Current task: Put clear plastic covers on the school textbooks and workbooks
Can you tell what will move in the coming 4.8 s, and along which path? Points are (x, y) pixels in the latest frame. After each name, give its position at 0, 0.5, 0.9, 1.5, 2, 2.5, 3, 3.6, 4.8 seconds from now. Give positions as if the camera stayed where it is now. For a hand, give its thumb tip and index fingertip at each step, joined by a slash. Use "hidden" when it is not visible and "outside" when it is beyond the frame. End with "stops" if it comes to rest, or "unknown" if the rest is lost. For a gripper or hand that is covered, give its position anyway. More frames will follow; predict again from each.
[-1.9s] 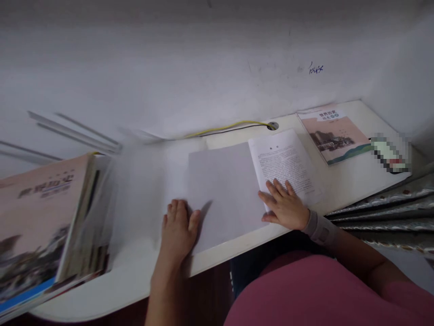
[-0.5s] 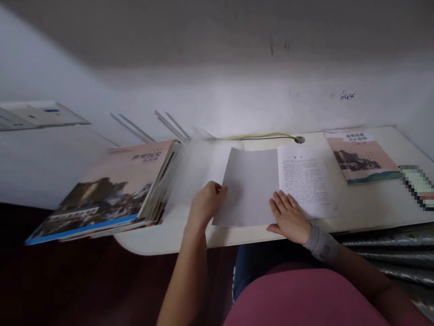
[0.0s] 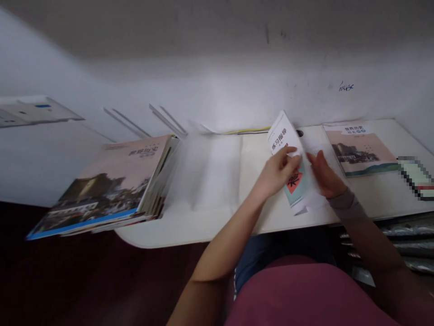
white and green calligraphy workbook: (293, 167) (322, 167) (311, 180) (309, 180) (310, 177) (306, 175) (303, 174) (299, 175) (293, 182)
clear plastic book cover: (281, 186) (281, 186) (281, 186) (281, 186) (281, 186) (281, 186) (281, 186) (281, 186) (271, 186)
left hand: (299, 159)/(298, 153) (293, 196)/(285, 178) (281, 197)/(273, 183) (292, 201)/(279, 183) (294, 200)/(281, 183) (324, 199)/(316, 209) (308, 192)/(305, 204) (242, 202)/(233, 185) (239, 201)/(231, 184)
right hand: (316, 151)/(292, 153) (344, 165)/(339, 160) (334, 186)/(328, 178) (337, 182)/(336, 168) (338, 178)/(335, 165) (322, 180)/(320, 162) (311, 194)/(308, 170) (264, 203)/(260, 187) (246, 232)/(244, 204)

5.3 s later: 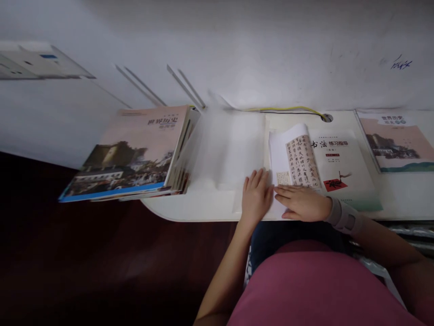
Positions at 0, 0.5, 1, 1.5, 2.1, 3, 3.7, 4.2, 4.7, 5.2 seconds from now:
white and green calligraphy workbook: (321, 170) (327, 171) (326, 169) (321, 169) (320, 170) (316, 169) (315, 171) (315, 173) (312, 170) (310, 170)
left hand: (270, 187)/(268, 172) (276, 190)/(269, 175) (266, 185)/(268, 185) (266, 190)/(268, 186) (274, 199)/(279, 187) (321, 201)/(308, 172) (318, 200)/(302, 176) (321, 203)/(301, 179) (322, 206)/(304, 179) (319, 207)/(296, 181)
right hand: (282, 216)/(274, 197) (287, 194)/(286, 170) (278, 192)/(283, 164) (272, 200)/(274, 173) (283, 213)/(274, 202) (305, 150)/(301, 136) (301, 156)/(297, 144) (301, 158)/(297, 146) (300, 157)/(297, 144) (298, 159)/(295, 142)

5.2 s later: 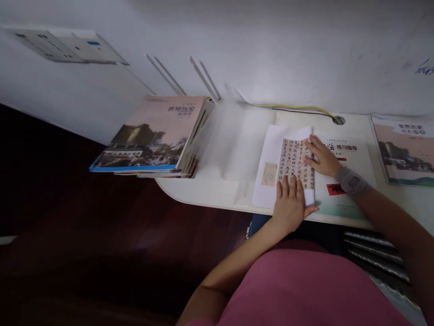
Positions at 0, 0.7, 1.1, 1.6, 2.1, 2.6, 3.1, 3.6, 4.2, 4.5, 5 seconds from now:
white and green calligraphy workbook: (315, 172) (312, 174) (311, 174) (312, 174) (311, 174) (310, 171) (309, 172) (305, 170) (308, 173) stops
clear plastic book cover: (307, 173) (307, 173) (307, 173) (307, 173) (307, 173) (305, 173) (303, 172) (296, 168) (297, 171) (301, 174) (305, 175)
left hand: (318, 209)/(299, 181) (320, 210)/(304, 179) (320, 214)/(302, 182) (317, 211)/(299, 182) (311, 210)/(295, 183) (270, 180)/(250, 163) (269, 188)/(252, 169) (261, 193)/(245, 172) (237, 190)/(241, 181) (238, 188)/(235, 184) (213, 176)/(213, 171)
right hand: (304, 159)/(302, 142) (303, 161)/(302, 143) (301, 165)/(301, 146) (299, 166)/(301, 145) (296, 164)/(298, 144) (295, 180)/(294, 157) (279, 180)/(276, 159) (254, 169)/(241, 151) (248, 157)/(246, 137) (244, 185)/(236, 175) (244, 165)/(245, 169)

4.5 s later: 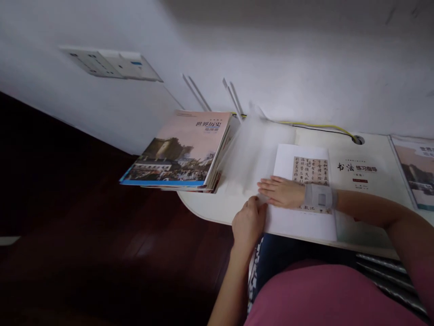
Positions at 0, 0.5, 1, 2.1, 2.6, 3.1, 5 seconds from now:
white and green calligraphy workbook: (332, 194) (344, 200) (402, 201) (377, 201) (376, 201) (388, 201) outside
clear plastic book cover: (327, 194) (335, 196) (385, 195) (367, 199) (369, 199) (378, 199) outside
left hand: (262, 204)/(257, 200) (244, 194)/(242, 187) (362, 193)/(353, 169) (368, 193)/(352, 171) (367, 192)/(354, 172) (340, 178)/(332, 165) (386, 180)/(386, 171)
right hand: (267, 202)/(258, 190) (272, 183)/(271, 186) (414, 188)/(407, 182) (371, 190)/(371, 175) (365, 184)/(369, 169) (386, 237)/(389, 217) outside

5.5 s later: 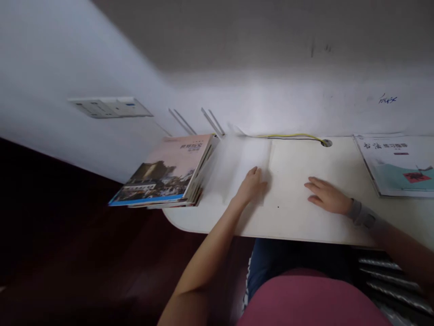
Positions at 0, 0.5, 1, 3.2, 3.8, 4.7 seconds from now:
clear plastic book cover: (239, 169) (237, 163) (289, 163) hidden (292, 191) (283, 190)
pink history atlas with blue bottom stripe: (166, 169) (166, 169) (166, 169) (265, 172) (326, 183) (327, 184)
left hand: (265, 183)/(264, 172) (262, 170)/(263, 166) (242, 177)/(242, 166) (199, 187)/(186, 170) (296, 217)/(290, 197) (250, 193)/(249, 184)
right hand: (310, 198)/(304, 188) (284, 206)/(288, 178) (364, 190)/(357, 178) (318, 202)/(301, 188) (341, 179)/(338, 175) (340, 182)/(336, 175)

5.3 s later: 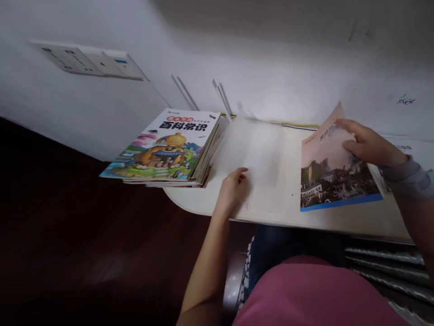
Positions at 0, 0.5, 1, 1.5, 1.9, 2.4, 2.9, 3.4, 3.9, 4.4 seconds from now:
clear plastic book cover: (288, 179) (287, 177) (289, 178) (290, 180) (289, 180) (289, 180) (292, 180) (296, 180) stops
pink history atlas with blue bottom stripe: (306, 175) (277, 175) (269, 174) (271, 173) (287, 172) (291, 176) (291, 174) (292, 173) (297, 175) (298, 175)
left hand: (243, 180)/(247, 170) (242, 180)/(247, 175) (240, 182)/(246, 173) (228, 184)/(227, 175) (325, 214)/(322, 183) (338, 221)/(336, 197) (333, 222)/(335, 199) (336, 222)/(337, 199) (349, 229)/(351, 204) (354, 235)/(353, 209)

